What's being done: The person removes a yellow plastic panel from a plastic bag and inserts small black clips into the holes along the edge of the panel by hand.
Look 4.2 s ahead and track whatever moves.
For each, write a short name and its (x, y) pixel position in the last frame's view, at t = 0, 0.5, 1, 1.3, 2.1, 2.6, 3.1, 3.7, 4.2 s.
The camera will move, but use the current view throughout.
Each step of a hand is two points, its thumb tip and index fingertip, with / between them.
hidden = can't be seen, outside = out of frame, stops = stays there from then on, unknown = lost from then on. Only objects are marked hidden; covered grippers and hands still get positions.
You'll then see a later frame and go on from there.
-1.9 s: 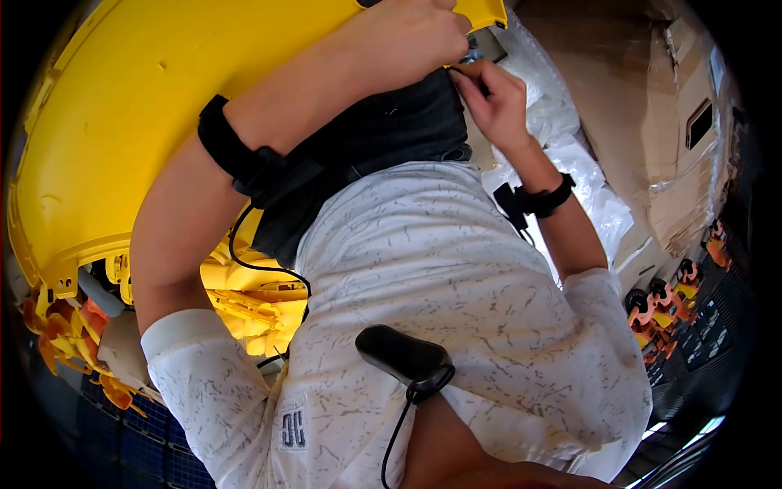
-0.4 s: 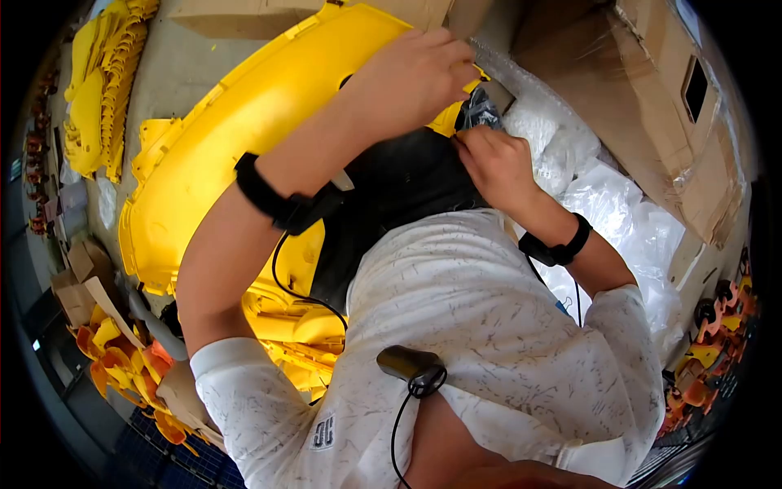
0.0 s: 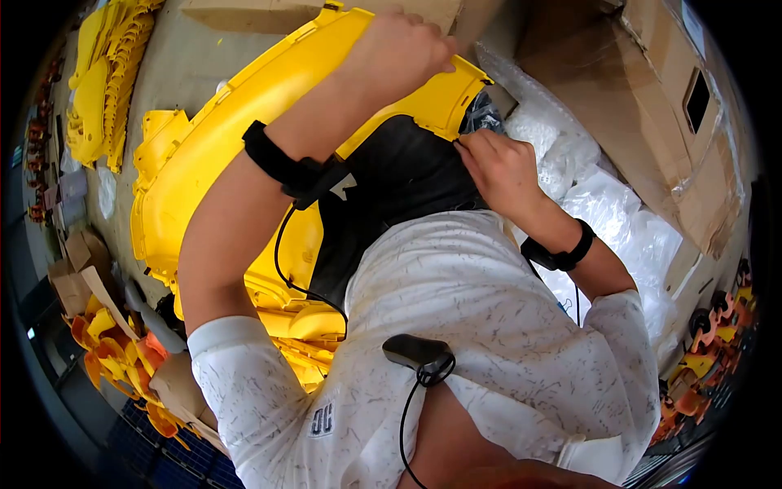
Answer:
yellow plastic panel: (226, 134) (214, 178) (215, 184) (212, 181) (218, 178) (213, 171) (222, 153) (246, 132) (264, 118)
small black clip: (458, 142) (422, 134) (416, 131) (418, 129) (453, 152) (435, 155) (473, 111) (493, 74) (522, 156)
left hand: (447, 63)/(443, 45) (395, 83)/(379, 53) (383, 82)/(367, 55) (385, 81)/(371, 53) (390, 82)/(374, 50) (388, 81)/(371, 51) (391, 82)/(371, 52) (397, 70)/(385, 37) (404, 70)/(392, 37)
right hand: (462, 146)/(474, 150) (429, 138)/(439, 137) (419, 135)/(422, 133) (423, 128)/(429, 125) (438, 160)/(438, 139) (419, 175)/(416, 137) (488, 110)/(446, 126) (503, 74)/(491, 79) (520, 147)/(524, 155)

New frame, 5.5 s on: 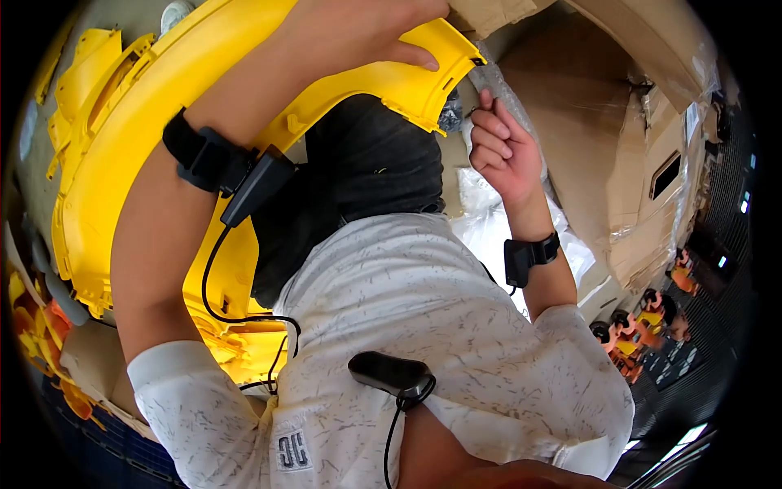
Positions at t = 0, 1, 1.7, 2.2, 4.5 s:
yellow plastic panel: (153, 110) (129, 159) (129, 165) hidden hidden
small black clip: hidden (467, 124) (457, 136) (464, 136) hidden
right hand: (505, 101)/(486, 89) (475, 121)/(445, 101) (467, 138)/(447, 126) (476, 136)/(454, 122) unknown

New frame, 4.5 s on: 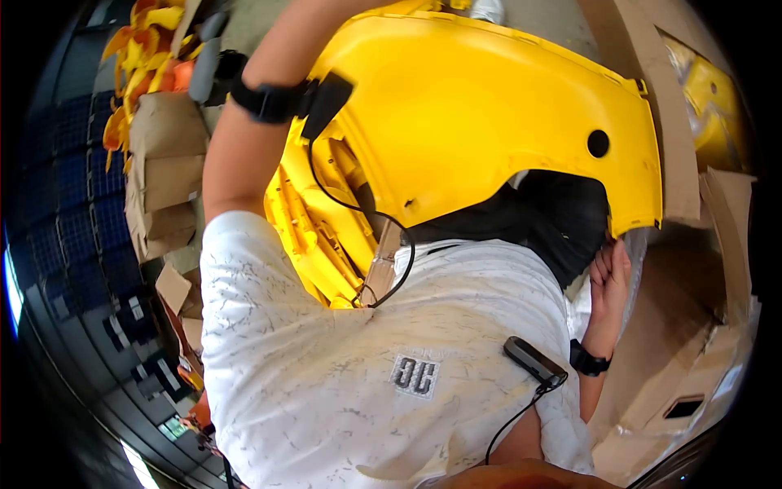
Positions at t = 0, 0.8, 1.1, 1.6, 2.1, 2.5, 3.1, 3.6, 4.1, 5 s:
yellow plastic panel: hidden (471, 98) (260, 40) (153, 60) (307, 80) (325, 76) (318, 81) stops

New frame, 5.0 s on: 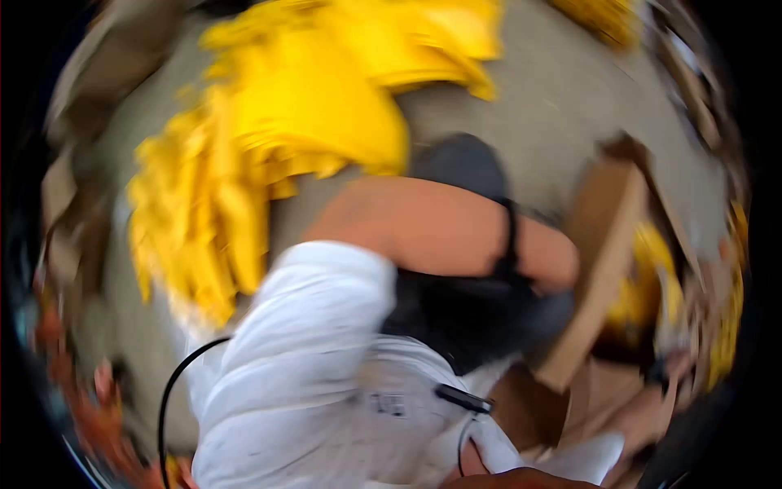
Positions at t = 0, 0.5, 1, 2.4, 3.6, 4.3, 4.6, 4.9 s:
yellow plastic panel: hidden (683, 363) (657, 359) (643, 416) (557, 358) (547, 383) (581, 381) (602, 438)
clear plastic bag: (670, 318) (686, 384) (659, 392) (623, 419) (502, 326) (476, 323) (532, 345) (589, 427)
left hand: (535, 296)/(545, 284) (550, 290)/(555, 277) (649, 232)/(636, 264) (679, 305)/(624, 279) (315, 148)/(321, 159) (218, 196)/(251, 142) (427, 245)/(462, 183) (483, 279)/(508, 227)
right hand: (685, 338)/(681, 341) (697, 427)/(694, 427) (667, 474)/(676, 460) (653, 453)/(665, 430) (598, 442)/(605, 423) (598, 447)/(600, 436) (602, 456)/(611, 441) (605, 487)/(600, 480)

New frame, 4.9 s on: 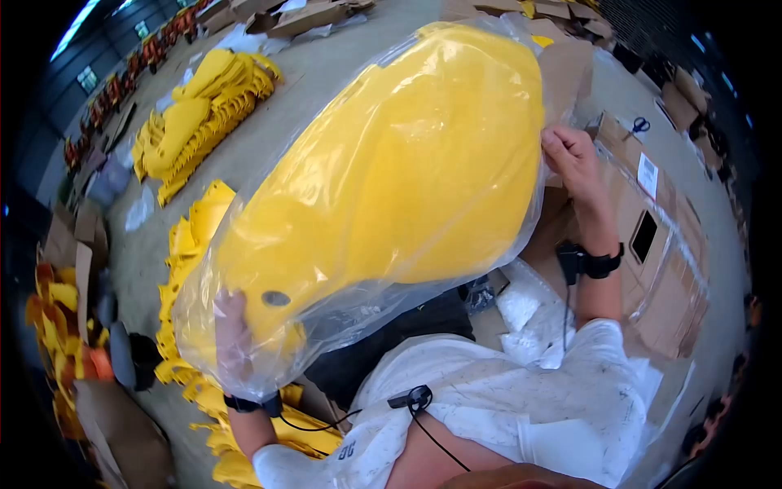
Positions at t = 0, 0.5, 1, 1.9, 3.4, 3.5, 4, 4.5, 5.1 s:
yellow plastic panel: (403, 183) (312, 250) (293, 257) (327, 109) (520, 83) (533, 113) (375, 40) (360, 136) (332, 260)
clear plastic bag: (373, 208) (444, 187) (385, 187) (456, 106) (665, 165) (676, 183) (644, 397) (573, 375) hidden
left hand: (241, 287)/(243, 267) (201, 334)/(204, 320) (202, 348)/(208, 339) (184, 283)/(203, 255) (249, 211)/(271, 179) (248, 216)/(269, 182) (197, 217)/(217, 189) (192, 271)/(203, 247) (246, 314)/(262, 313)
right hand: (546, 131)/(541, 142) (610, 123)/(600, 119) (405, 212)/(402, 186) (649, 127)/(651, 127) (725, 217)/(721, 215) (738, 227)/(733, 225) (661, 422)/(662, 427) (710, 263)/(709, 251) (435, 231)/(426, 237)

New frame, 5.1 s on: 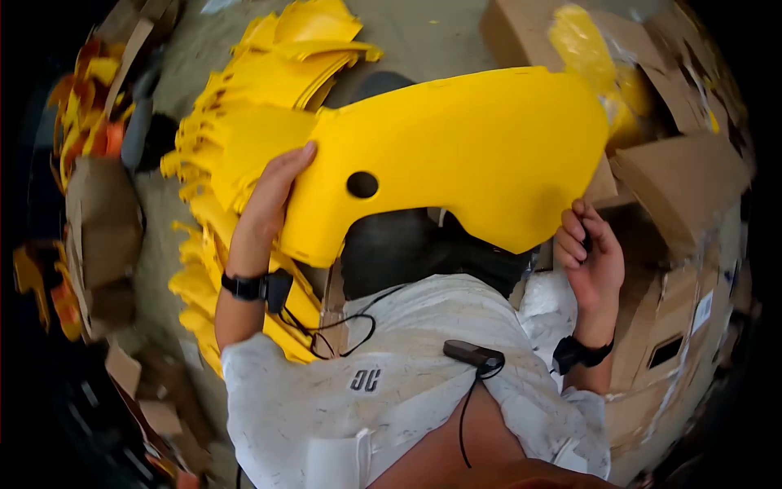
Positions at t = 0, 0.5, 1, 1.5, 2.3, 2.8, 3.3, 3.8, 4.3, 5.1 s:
yellow plastic panel: (470, 147) (449, 143) (457, 140) (506, 97) (477, 171) (483, 167) (484, 181) (480, 206) (546, 127) (492, 212)
small black clip: (585, 238) (574, 204) hidden hidden (635, 206) (634, 203) (644, 221) (617, 211) (594, 185) (601, 248)
left hand: (309, 143)/(328, 149) (353, 223)/(316, 149) (337, 208)/(312, 133) (289, 200)/(321, 161) (275, 240)/(278, 202) (322, 204)/(305, 173) (385, 189)/(377, 171) (370, 161)/(389, 134) (600, 266)/(642, 255) (481, 125)/(479, 89)
right hand: (593, 208)/(582, 206) (586, 189)/(565, 174) (644, 197)/(632, 192) (685, 206)/(690, 177) (646, 188)/(635, 174) (645, 186)/(634, 168) (656, 210)/(646, 192) (626, 214)/(613, 193) (603, 190)/(589, 171) (605, 247)/(605, 247)

